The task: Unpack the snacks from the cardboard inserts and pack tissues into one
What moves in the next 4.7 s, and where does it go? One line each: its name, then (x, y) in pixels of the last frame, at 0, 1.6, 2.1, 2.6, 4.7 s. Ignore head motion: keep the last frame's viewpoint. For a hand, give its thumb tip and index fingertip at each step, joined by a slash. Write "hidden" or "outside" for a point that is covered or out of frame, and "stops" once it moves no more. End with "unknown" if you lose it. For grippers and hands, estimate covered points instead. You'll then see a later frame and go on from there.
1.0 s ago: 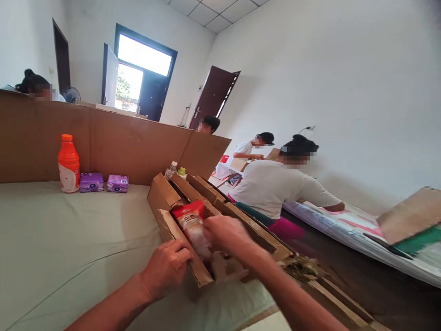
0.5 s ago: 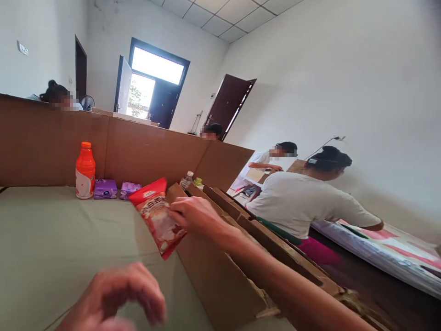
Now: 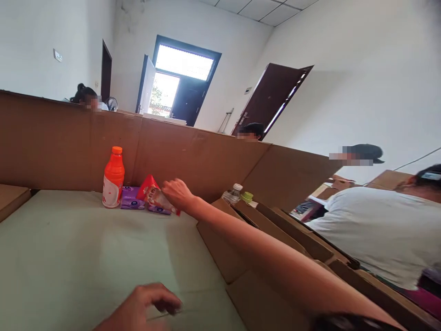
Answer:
red snack bag with clear window: (157, 197) (147, 185) stops
left hand: (161, 316)/(167, 298) (147, 293)/(150, 290) (142, 301)/(148, 299) (141, 301)/(149, 298) (160, 280)/(157, 274)
right hand: (167, 192)/(166, 196) (233, 226)/(233, 219) unknown

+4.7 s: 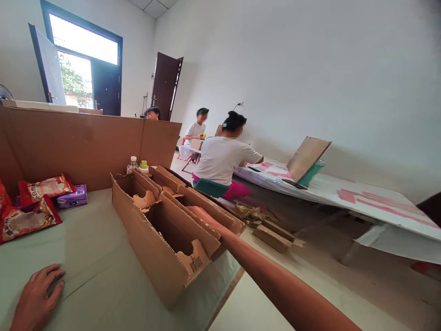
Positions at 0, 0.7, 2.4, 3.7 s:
white and red snack pouch: hidden (93, 190) (40, 222) (40, 222)
left hand: (60, 281)/(63, 276) (56, 295)/(65, 287) (57, 245)/(52, 236) (55, 243)/(54, 235)

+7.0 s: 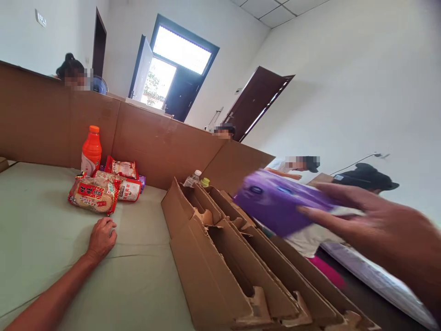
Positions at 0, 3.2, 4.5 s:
purple tissue pack: (281, 202) (133, 201) (133, 201)
left hand: (118, 227)/(115, 224) (109, 228)/(114, 223) (107, 216)/(106, 211)

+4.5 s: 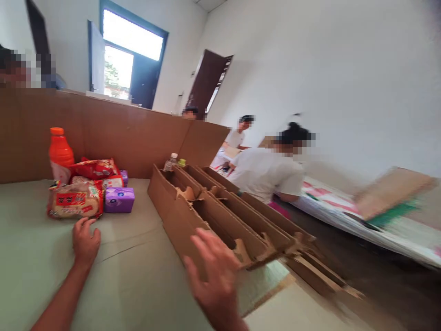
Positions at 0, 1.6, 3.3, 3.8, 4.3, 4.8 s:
purple tissue pack: (119, 200) (119, 200) (138, 172) (83, 236) (86, 242) (92, 237)
open cardboard insert: (209, 235) (83, 251) (93, 245) (99, 254) (101, 246) (91, 243)
left hand: (97, 223)/(96, 219) (47, 290)/(39, 277) (52, 292)/(44, 272) (53, 296)/(46, 270) (55, 290)/(52, 271) (55, 266)/(43, 229)
right hand: (192, 256)/(191, 240) (118, 274)/(116, 248) (130, 196)/(135, 183) (95, 243)/(95, 229) (99, 239)/(92, 237) (122, 262)/(118, 218)

